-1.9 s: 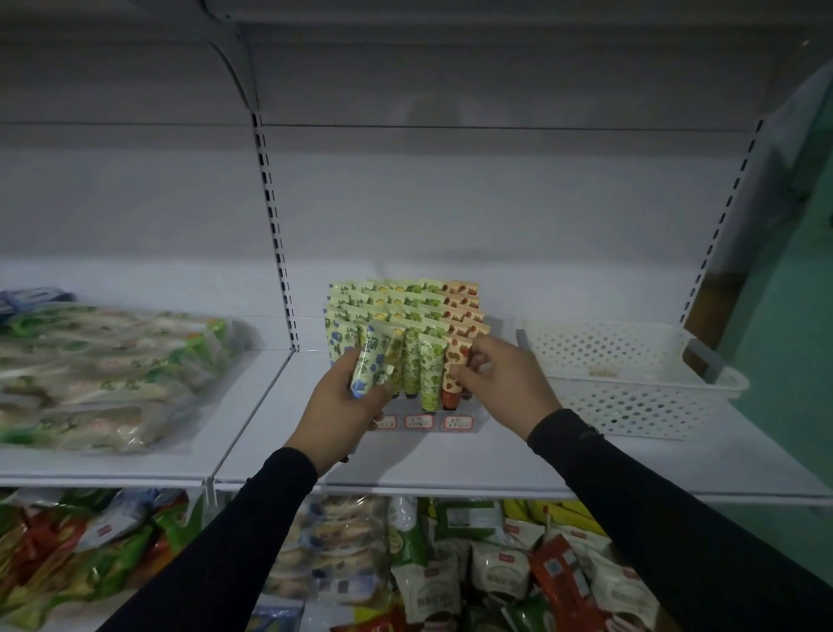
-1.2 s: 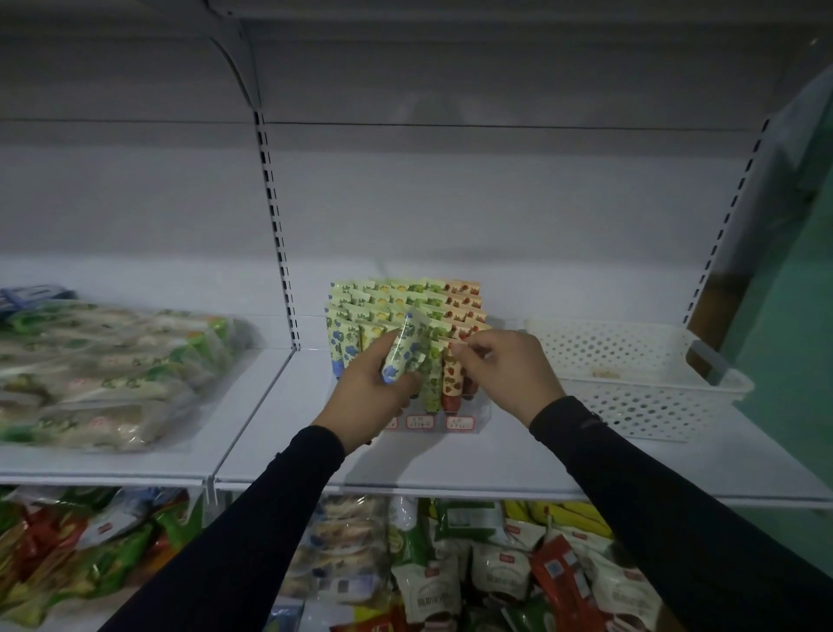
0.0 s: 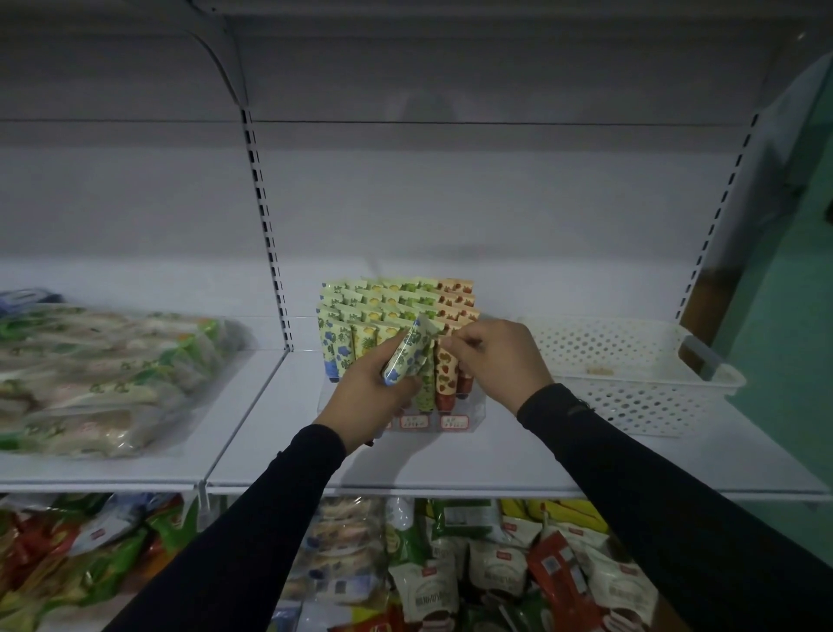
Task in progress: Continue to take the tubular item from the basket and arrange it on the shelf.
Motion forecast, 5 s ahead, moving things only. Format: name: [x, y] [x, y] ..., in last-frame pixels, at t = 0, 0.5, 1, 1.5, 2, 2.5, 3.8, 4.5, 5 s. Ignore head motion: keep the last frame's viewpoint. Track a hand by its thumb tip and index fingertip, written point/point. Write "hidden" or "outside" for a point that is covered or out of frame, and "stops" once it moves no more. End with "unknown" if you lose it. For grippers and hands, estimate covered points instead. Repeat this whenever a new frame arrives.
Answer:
blueberry patterned tube with blue end: [407, 352] [406, 354] [410, 354] [385, 350] [382, 349] [356, 353] [313, 344] [322, 351] [326, 353]
blueberry patterned tube with blue end: hidden hidden hidden [392, 380] [406, 389] [381, 392] [361, 384] [361, 366] [359, 365]
left hand: [417, 374]/[422, 330] [417, 377]/[423, 334] [421, 377]/[427, 327] [406, 370]/[412, 342] [410, 375]/[419, 350] [387, 376]/[399, 349] [314, 332]/[306, 328] [322, 338]/[308, 326] [317, 334]/[315, 326]
right hand: [445, 335]/[456, 354] [450, 335]/[455, 352] [444, 337]/[458, 363] [459, 326]/[462, 354] [425, 334]/[422, 343] [399, 350]/[402, 355] [371, 345]/[370, 351] [370, 330]/[368, 337] [364, 327]/[363, 334]

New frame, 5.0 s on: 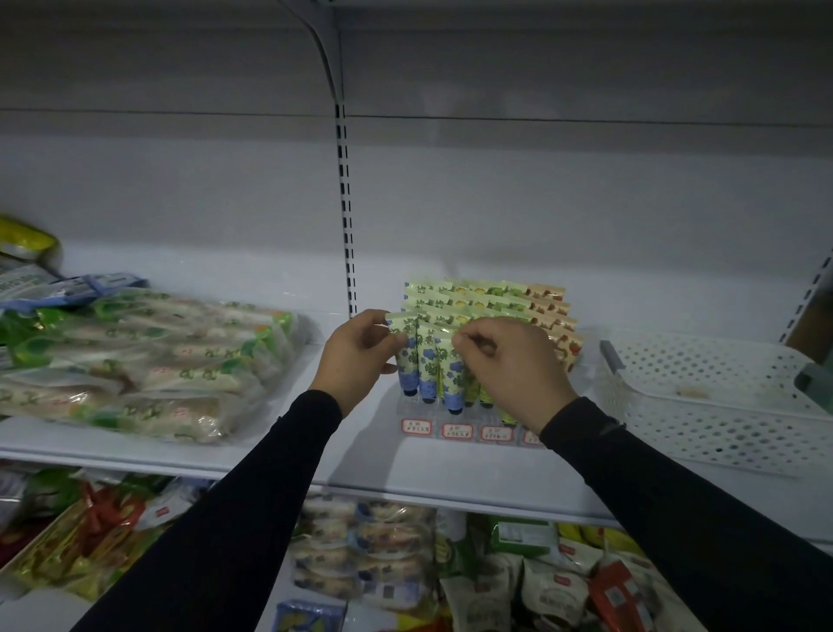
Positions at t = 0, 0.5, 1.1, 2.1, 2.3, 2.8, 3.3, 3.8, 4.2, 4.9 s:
blueberry patterned tube with blue end: [452, 371] [454, 374] [452, 376] [448, 373] [449, 373] [444, 369] [442, 369] [435, 369] [416, 366] [407, 376]
left hand: [400, 335]/[396, 326] [415, 336]/[397, 313] [410, 348]/[409, 309] [413, 354]/[410, 320] [414, 356]/[409, 315] [408, 360]/[392, 320] [413, 360]/[402, 331] [414, 364]/[404, 336] [393, 368]/[393, 344] [369, 411]/[371, 397]
right hand: [460, 332]/[455, 339] [461, 330]/[456, 338] [458, 331]/[455, 335] [456, 333]/[449, 324] [456, 333]/[450, 328] [459, 329]/[453, 333] [457, 330]/[453, 334] [450, 330]/[448, 334] [434, 328]/[432, 333] [421, 345]/[423, 353]

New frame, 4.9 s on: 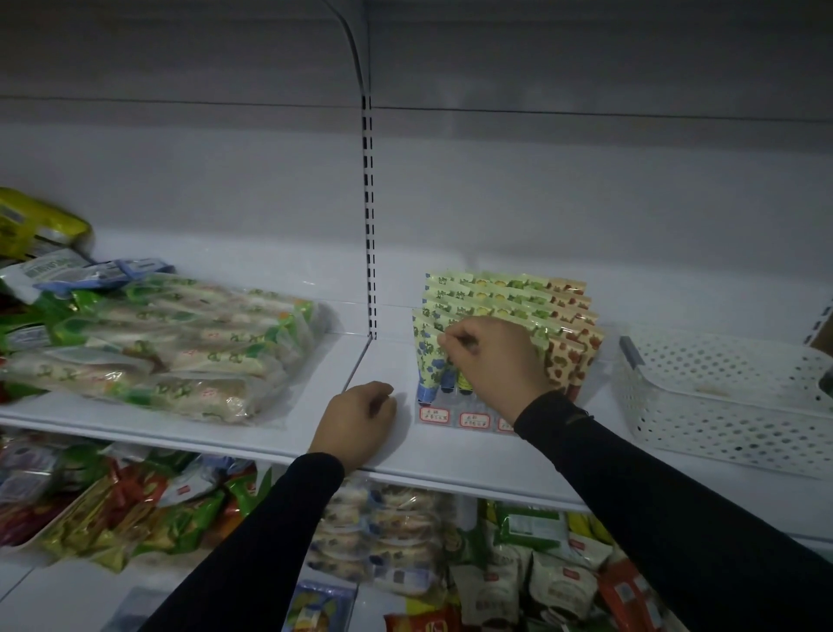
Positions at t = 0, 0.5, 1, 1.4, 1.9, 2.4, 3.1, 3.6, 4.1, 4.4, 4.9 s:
left hand: [389, 398]/[390, 385] [407, 323]/[410, 328] [412, 326]/[418, 335] [413, 338]/[422, 335] [442, 355]/[428, 320] [436, 358]/[436, 349] [431, 360]/[428, 364] [433, 361]/[414, 372] [435, 367]/[414, 371] [436, 369]/[408, 377] [435, 380]/[412, 382]
right hand: [443, 334]/[444, 342] [445, 332]/[446, 340] [432, 328]/[443, 341] [436, 327]/[450, 347] [432, 312]/[451, 340] [426, 310]/[444, 321] [431, 312]/[455, 322] [428, 302]/[450, 317] [439, 322]/[466, 332] [448, 325]/[471, 328] [438, 326]/[470, 337]

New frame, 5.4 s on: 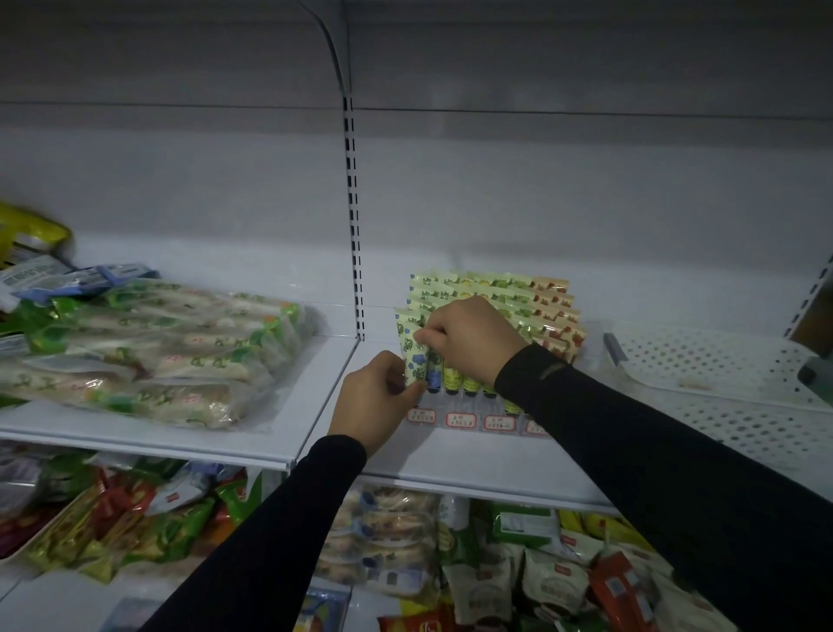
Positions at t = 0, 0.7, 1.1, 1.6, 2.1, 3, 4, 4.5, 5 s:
blueberry patterned tube with blue end: [414, 352] [412, 352] [411, 353] [411, 351] [414, 371] stops
yellow-green patterned tube: hidden hidden hidden hidden hidden hidden [717, 398] [716, 384] [726, 365]
blueberry patterned tube with blue end: hidden hidden hidden hidden hidden hidden hidden [705, 399] [713, 375]
left hand: [421, 382]/[402, 381] [417, 375]/[410, 350] [418, 376]/[408, 360] [424, 372]/[400, 343] [486, 311]/[466, 267] [721, 410]/[707, 374] [678, 416]/[673, 390] [680, 398]/[657, 389] [698, 398]/[678, 376]
right hand: [418, 327]/[452, 346] [413, 325]/[442, 343] [412, 325]/[444, 341] [427, 300]/[462, 330] [586, 322]/[585, 287] [747, 406]/[705, 369] [743, 429]/[689, 395] [722, 416]/[715, 398] [722, 393]/[726, 388]

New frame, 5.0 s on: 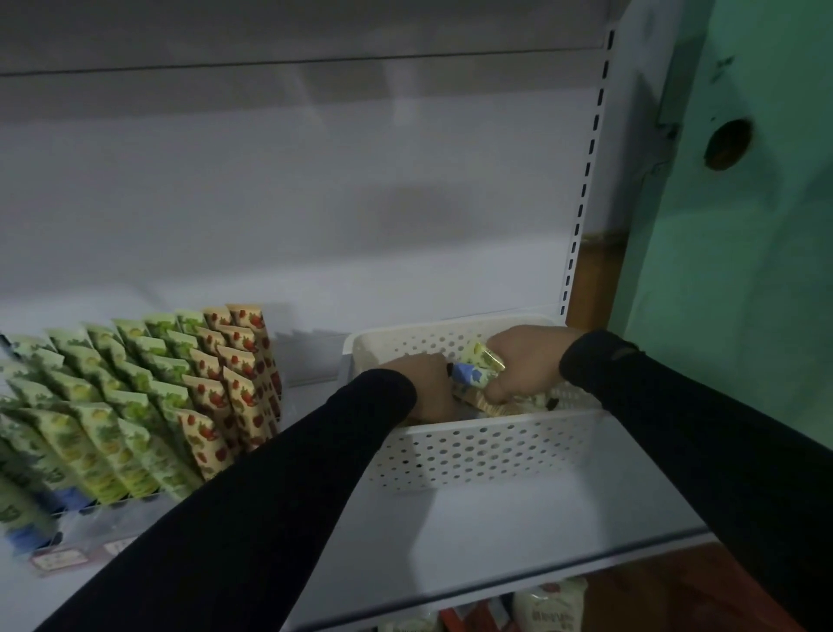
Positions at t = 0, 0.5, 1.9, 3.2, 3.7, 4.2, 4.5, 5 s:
yellow-green patterned tube: [488, 360] [493, 296] outside outside outside outside outside outside
blueberry patterned tube with blue end: [478, 374] [487, 321] outside outside outside outside outside outside
light green patterned tube: hidden [433, 334] outside outside outside outside outside outside
left hand: [464, 407]/[452, 379] [430, 299]/[435, 305] outside outside outside outside outside outside
right hand: [482, 397]/[496, 384] [456, 321]/[476, 333] [25, 421]/[77, 389] [34, 431]/[73, 482] [33, 430]/[54, 475] [29, 428]/[59, 478] [48, 429]/[70, 473] [22, 441]/[89, 477]

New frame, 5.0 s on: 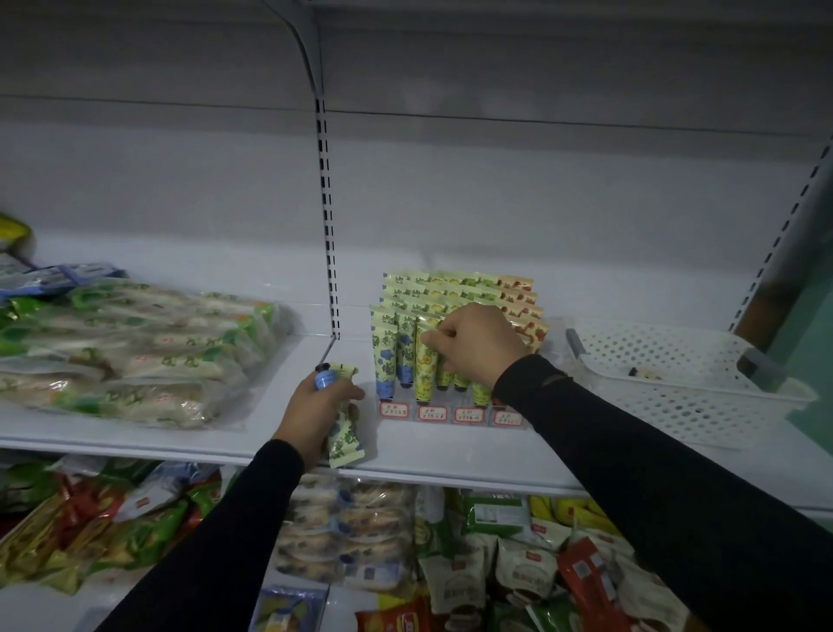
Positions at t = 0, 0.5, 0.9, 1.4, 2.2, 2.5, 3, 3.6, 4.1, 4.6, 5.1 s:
yellow-green patterned tube: [426, 361] [445, 365] stops
blueberry patterned tube with blue end: [337, 416] [333, 409] [371, 423] [376, 429] [376, 393] [407, 339] [435, 316] [436, 311] [440, 303] [450, 326] [457, 323]
light green patterned tube: [346, 378] [362, 385] [437, 367] [426, 363] [470, 347] [467, 356] [479, 360] [469, 357] [468, 352] [471, 368] [469, 367]
left hand: [357, 390]/[355, 392] [379, 380]/[388, 374] [426, 397]/[422, 376] [419, 373]/[428, 382] [409, 392]/[405, 395] [442, 335]/[434, 314] [468, 326]/[453, 326] [461, 317]/[450, 322] [462, 310]/[455, 315] [470, 329]/[459, 332] [463, 332]/[469, 320]
right hand: [425, 327]/[453, 358] [405, 328]/[410, 351] [458, 320]/[483, 355] [450, 314]/[442, 322] [487, 301]/[487, 321] [474, 305]/[474, 320] [499, 298]/[498, 315] [492, 331]/[498, 341] [496, 332]/[501, 342] stops

